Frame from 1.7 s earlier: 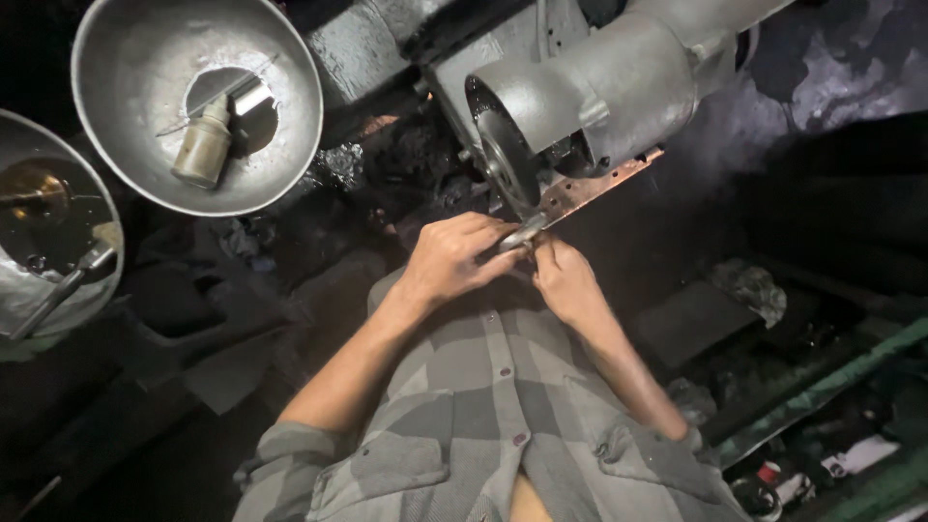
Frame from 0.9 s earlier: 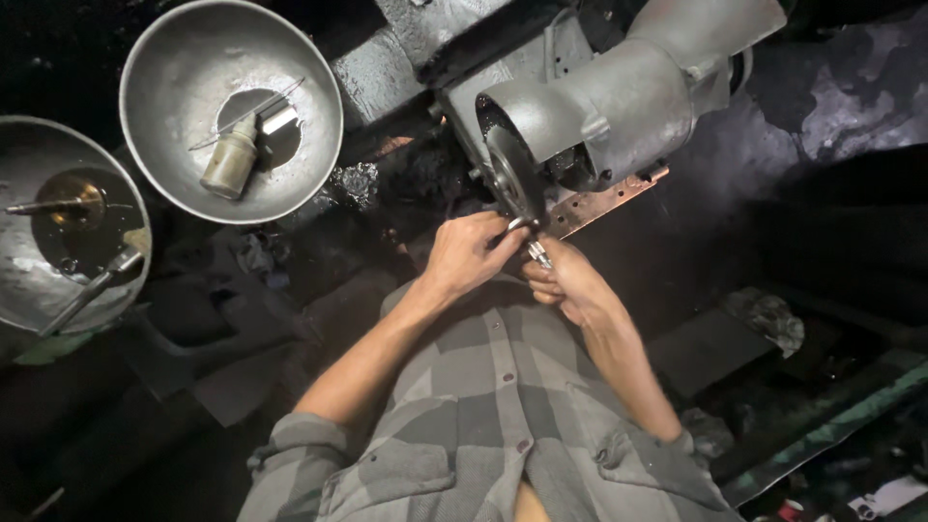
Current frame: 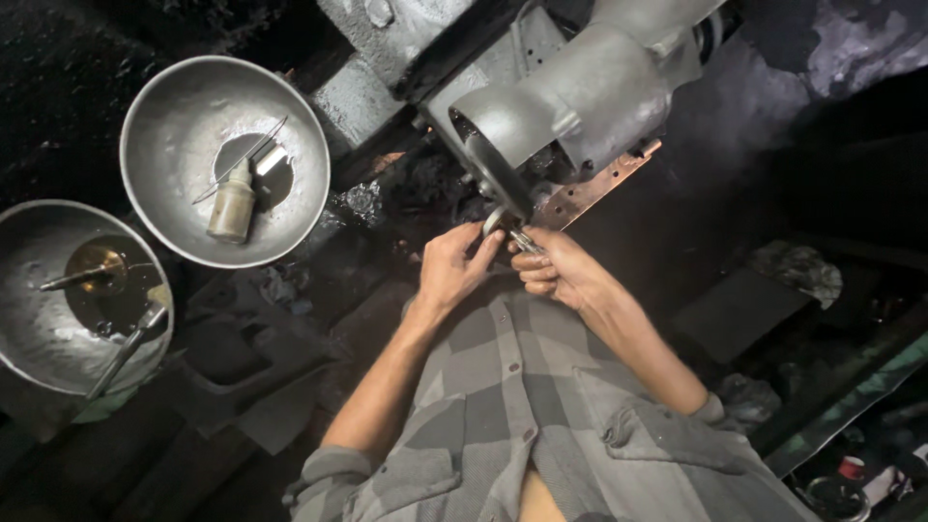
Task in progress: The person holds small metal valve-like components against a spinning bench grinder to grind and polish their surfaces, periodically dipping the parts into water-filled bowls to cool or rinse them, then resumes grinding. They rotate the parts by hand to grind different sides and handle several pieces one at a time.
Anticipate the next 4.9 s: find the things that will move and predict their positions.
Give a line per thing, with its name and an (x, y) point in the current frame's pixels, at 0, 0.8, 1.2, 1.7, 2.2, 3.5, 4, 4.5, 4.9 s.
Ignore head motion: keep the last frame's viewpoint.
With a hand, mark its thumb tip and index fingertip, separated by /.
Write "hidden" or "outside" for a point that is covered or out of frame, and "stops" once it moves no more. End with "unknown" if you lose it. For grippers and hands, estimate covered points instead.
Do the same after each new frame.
metal disc with shaft: (509, 231) (509, 243) (529, 240) (519, 257) (523, 237) (519, 236) (513, 243) (541, 232) (500, 233)
left hand: (499, 235)/(491, 229) (498, 254)/(493, 236) (521, 237)/(509, 230) (504, 275)/(503, 251) (516, 238)/(512, 232) (514, 239)/(509, 227) (498, 259)/(497, 245) (532, 243)/(526, 233) (488, 254)/(487, 236)
right hand: (526, 229)/(516, 250) (531, 244)/(521, 271) (545, 235)/(540, 261) (537, 250)/(523, 282) (541, 236)/(533, 261) (541, 234)/(528, 260) (536, 243)/(521, 269) (555, 245)/(546, 261) (516, 232)/(506, 257)

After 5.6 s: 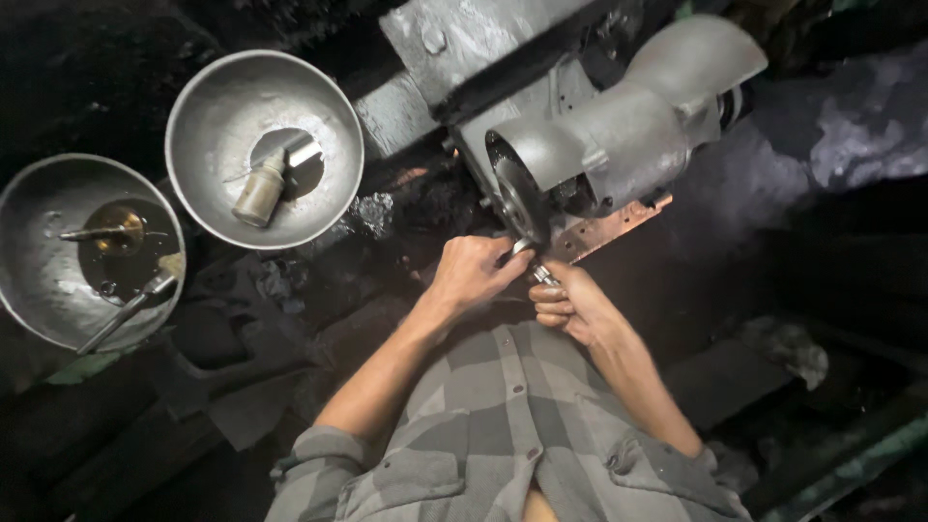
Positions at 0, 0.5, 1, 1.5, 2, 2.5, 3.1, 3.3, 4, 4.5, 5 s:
metal disc with shaft: (531, 258) (513, 263) (527, 260) (516, 263) (532, 257) (515, 273) (534, 259) (536, 270) (525, 255) (523, 259) (525, 249)
left hand: (528, 255)/(506, 259) (500, 279)/(500, 262) (524, 259)/(518, 247) (503, 275)/(501, 260) (528, 254)/(516, 258) (504, 290)/(507, 267) (531, 255)/(512, 263) (523, 285)/(519, 267) (520, 249)/(500, 260) (517, 265)/(504, 265) (516, 246)/(510, 253)
right hand: (545, 258)/(547, 280) (530, 268)/(519, 289) (545, 259)/(534, 282) (533, 265)/(518, 288) (546, 256)/(544, 279) (531, 268)/(515, 297) (548, 259)/(542, 283) (550, 276)/(535, 295) (542, 257)/(530, 278) (544, 260)/(534, 285) (546, 248)/(541, 270)

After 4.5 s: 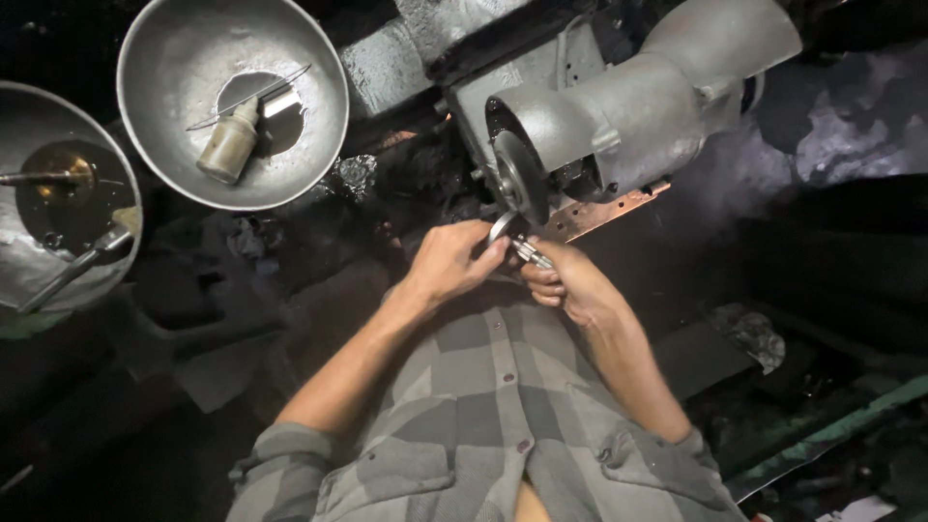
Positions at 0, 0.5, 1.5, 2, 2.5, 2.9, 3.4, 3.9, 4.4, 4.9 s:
left hand: (507, 244)/(493, 243) (508, 225)/(501, 231) (510, 217)/(500, 231) (508, 234)/(505, 250) (500, 246)/(502, 245) (507, 253)/(503, 245) (491, 230)/(488, 239) (494, 264)/(501, 239) (502, 226)/(485, 232) (491, 251)/(490, 250)
right hand: (534, 240)/(522, 264) (537, 228)/(530, 250) (537, 228)/(533, 250) (537, 232)/(537, 253) (538, 229)/(521, 255) (533, 248)/(534, 270) (524, 227)/(509, 252) (530, 223)/(517, 247) (533, 229)/(516, 256) (531, 233)/(529, 253)

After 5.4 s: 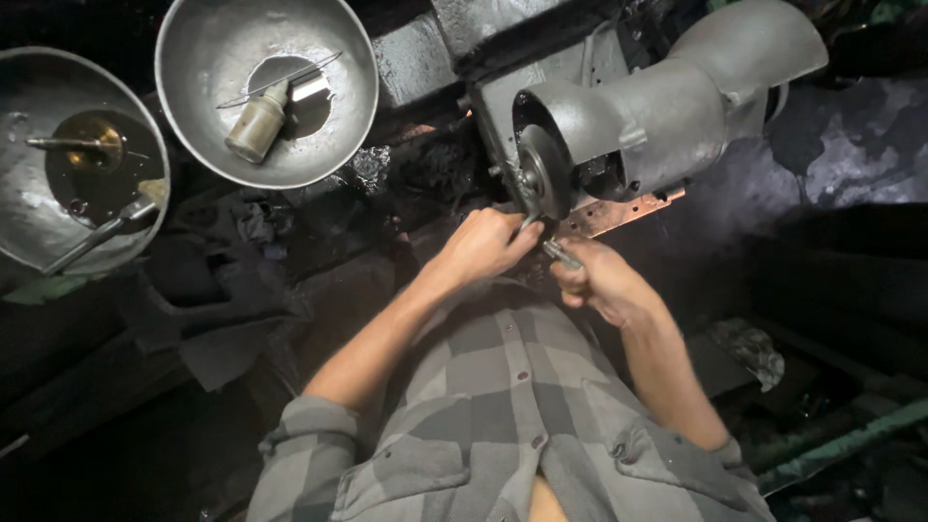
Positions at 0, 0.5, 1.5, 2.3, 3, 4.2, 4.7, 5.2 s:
metal disc with shaft: (539, 235) (531, 228) (539, 229) (558, 236) (560, 239) (545, 228) stops
left hand: (541, 227)/(518, 239) (528, 234)/(520, 237) (533, 227)/(523, 232) (529, 220)/(555, 230) (539, 221)/(558, 226) (532, 212)/(552, 218) stops
right hand: (562, 242)/(553, 256) (563, 228)/(555, 240) (566, 231)/(554, 246) (564, 248)/(570, 229) (562, 250)/(576, 223) (559, 237)/(562, 220) (560, 233)/(563, 213) (557, 237)/(560, 221)

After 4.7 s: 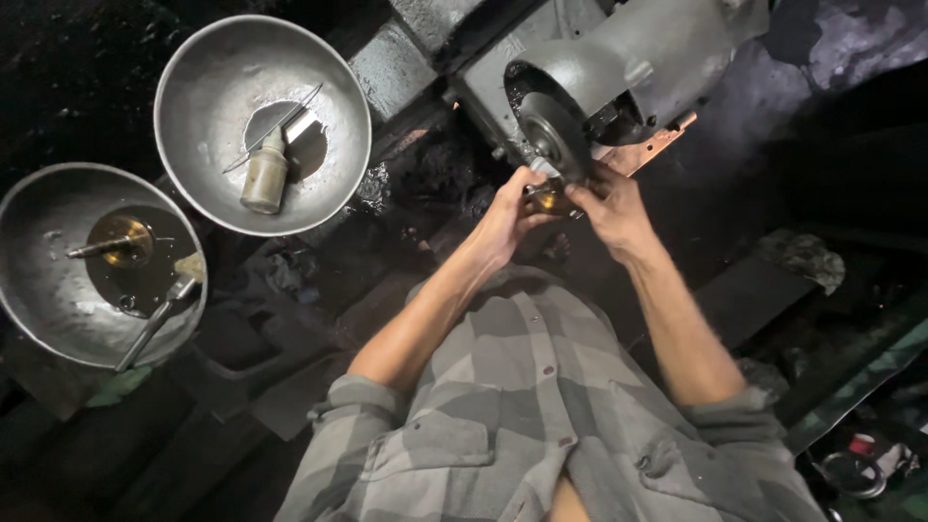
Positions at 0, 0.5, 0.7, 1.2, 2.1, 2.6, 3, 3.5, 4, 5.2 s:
left hand: (536, 174)/(558, 177) (534, 178)/(555, 180) (549, 187)/(562, 187) (566, 220)/(565, 211) (553, 209)/(563, 209) (549, 185)/(573, 188) (524, 169)/(554, 179) (535, 169)/(561, 183) (535, 167)/(557, 185) (529, 175)/(560, 192)
right hand: (570, 190)/(567, 170) (569, 194)/(568, 178) (581, 202)/(578, 185) (583, 206)/(578, 184) (572, 196)/(567, 186) (584, 185)/(581, 167) (560, 178)/(558, 160) (566, 185)/(566, 168) stops

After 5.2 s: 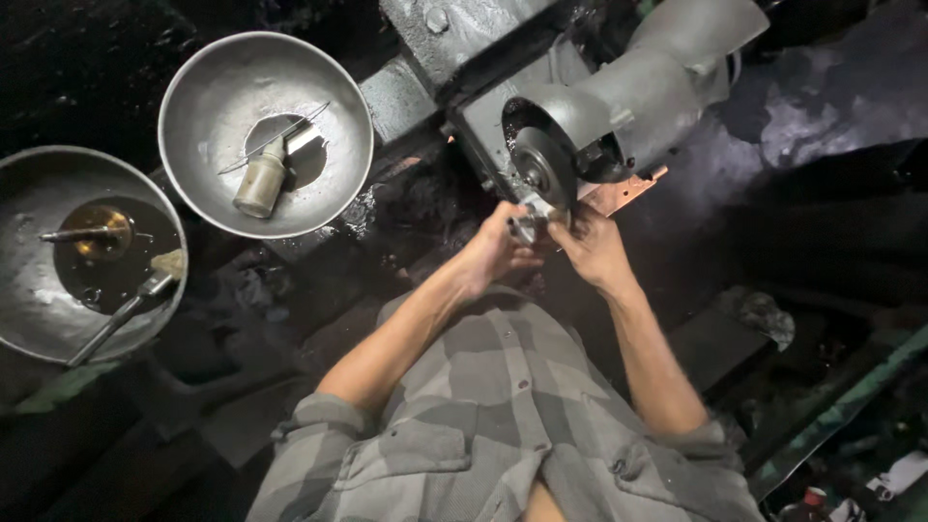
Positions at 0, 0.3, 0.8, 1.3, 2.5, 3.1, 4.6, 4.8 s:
metal disc with shaft: (536, 222) (567, 226) (545, 222) (541, 221) (543, 223) (540, 219) (522, 224) (537, 240)
left hand: (521, 208)/(547, 228) (550, 215)/(564, 223) (536, 208)/(552, 218) (534, 200)/(549, 214) (528, 201)/(558, 221) (525, 197)/(548, 218) (512, 209)/(538, 223) (533, 245)/(530, 230)
right hand: (551, 227)/(553, 209) (572, 238)/(575, 212) (559, 231)/(560, 205) (556, 222)/(557, 196) (551, 236)/(557, 204) (552, 230)/(556, 198) (533, 231)/(535, 207) (550, 249)/(549, 218)

